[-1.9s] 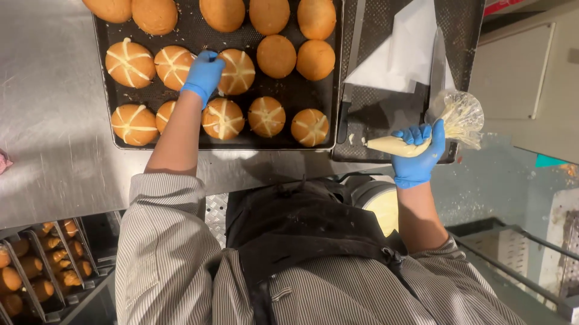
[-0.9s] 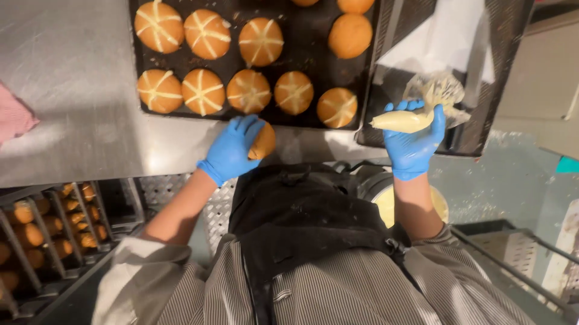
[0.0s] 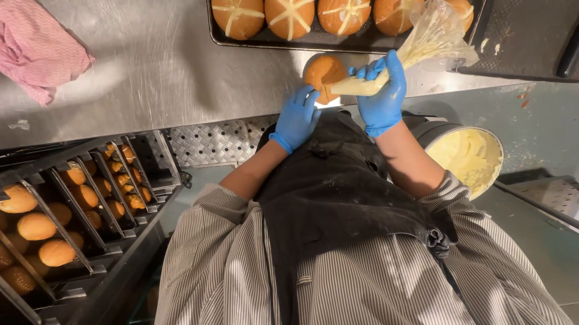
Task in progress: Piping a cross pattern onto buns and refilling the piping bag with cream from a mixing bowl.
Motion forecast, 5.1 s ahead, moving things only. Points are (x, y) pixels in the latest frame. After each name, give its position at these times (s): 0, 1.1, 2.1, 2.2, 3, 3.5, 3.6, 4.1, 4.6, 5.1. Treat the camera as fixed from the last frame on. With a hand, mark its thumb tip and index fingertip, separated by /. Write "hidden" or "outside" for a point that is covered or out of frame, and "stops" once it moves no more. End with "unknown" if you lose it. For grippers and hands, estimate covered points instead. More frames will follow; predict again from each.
clear plastic piping bag: (407, 56) (381, 43) (392, 45) (392, 45) (399, 47) (395, 47) (402, 50) (400, 50) (406, 47) (400, 45)
round golden bun: (325, 77) (327, 78) (331, 77) (330, 75) (335, 78) (337, 78) (338, 78) (337, 78) (339, 77) (338, 82)
left hand: (317, 112)/(317, 91) (307, 100)/(317, 73) (307, 97)/(318, 75) (306, 99)/(317, 78) (311, 89)/(327, 67) (312, 108)/(320, 80) (313, 98)/(325, 66) (314, 112)/(328, 85) (316, 93)/(334, 66) (314, 108)/(328, 92)
right hand: (395, 55)/(385, 71) (352, 50)/(346, 65) (359, 49)/(349, 67) (360, 48)/(350, 68) (367, 50)/(357, 68) (361, 51)/(352, 65) (370, 49)/(359, 64) (368, 50)/(358, 64) (376, 50)/(364, 65) (366, 48)/(355, 61)

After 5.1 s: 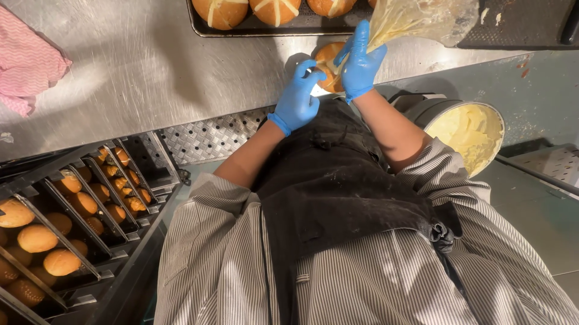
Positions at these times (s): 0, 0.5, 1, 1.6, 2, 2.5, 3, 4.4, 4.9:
clear plastic piping bag: (398, 22) (404, 19) (567, 38) outside outside outside outside (478, 143) (456, 134)
round golden bun: (333, 67) (335, 65) (349, 63) (394, 32) outside outside outside hidden hidden
left hand: (310, 96)/(323, 78) (317, 92)/(310, 69) (337, 78)/(330, 70) (370, 49)/(374, 25) outside outside (573, 132)/(562, 136) (459, 139)/(460, 133) (442, 133)/(451, 129)
right hand: (361, 27)/(350, 43) (371, 24)/(361, 42) (541, 32)/(505, 60) outside outside (552, 82)/(551, 74) outside (508, 166)/(507, 156) (473, 157)/(470, 152)

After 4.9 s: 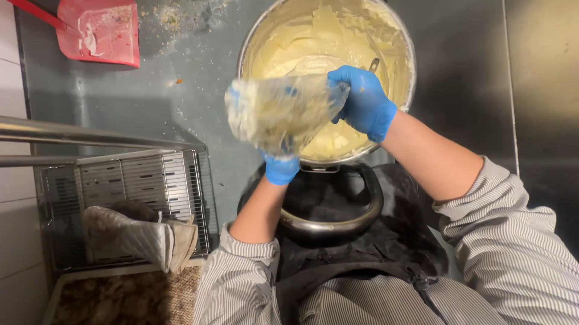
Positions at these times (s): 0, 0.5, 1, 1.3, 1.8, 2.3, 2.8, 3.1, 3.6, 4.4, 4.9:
clear plastic piping bag: (282, 113) (292, 80) (280, 68) (286, 60) (294, 95) (308, 103) (297, 100) (297, 95) (289, 100) (290, 93) (294, 86)
large metal spoon: (373, 67) (373, 67) (373, 67) (373, 67) (373, 67) (373, 67) (364, 56) (363, 61) (363, 68) (359, 125) (392, 19)
left hand: (286, 132)/(282, 109) (311, 90)/(305, 74) (298, 77)/(301, 72) (297, 79)/(305, 76) (283, 87)/(306, 77) (316, 91)/(315, 76) (316, 98)/(312, 77) (315, 104)/(311, 84) (313, 102)/(308, 83) (310, 97)/(307, 85) (313, 88)/(307, 73)
right hand: (334, 70)/(321, 80) (299, 118)/(323, 108) (299, 85)/(312, 90) (279, 80)/(298, 86) (338, 43)/(342, 50) (335, 74)/(347, 97) (353, 65)/(361, 57) (375, 84)/(374, 82) (380, 70)/(382, 71) (368, 114)/(377, 111) (416, 24)/(421, 25)

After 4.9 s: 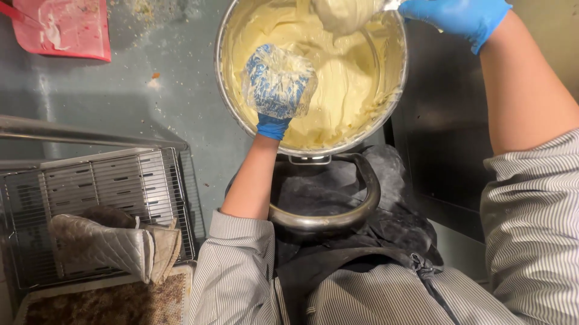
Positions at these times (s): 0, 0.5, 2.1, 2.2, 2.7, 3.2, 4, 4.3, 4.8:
clear plastic piping bag: (279, 79) (275, 81) (280, 73) (280, 71) (279, 77) (272, 67) stops
large metal spoon: (375, 7) (309, 47) (301, 52) (297, 60) (298, 49) (324, 81) (342, 103) (362, 56) (311, 30)
left hand: (298, 81)/(291, 66) (307, 67)/(269, 42) (305, 81)/(298, 62) (307, 80)/(300, 59) (306, 81)/(292, 59) (303, 84)/(285, 56) (304, 83)/(295, 62) (298, 76)/(283, 55) (299, 73)/(292, 58)
right hand: (399, 10)/(404, 12) (334, 68)/(332, 76) (357, 78)/(348, 63) (354, 84)/(344, 68) (341, 71)/(336, 78) (389, 25)/(389, 28) (364, 92)/(368, 92) (395, 49)/(391, 49) (360, 49)/(355, 42)

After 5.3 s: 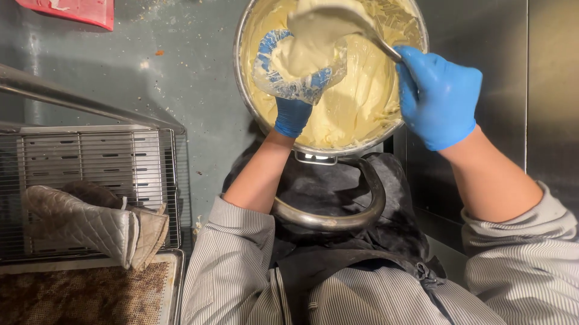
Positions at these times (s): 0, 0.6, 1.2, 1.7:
large metal spoon: (366, 32) (364, 42) (362, 48) (398, 57)
left hand: (316, 79)/(317, 65) (318, 89)/(312, 71) (323, 87)/(323, 68) (317, 98)/(319, 80)

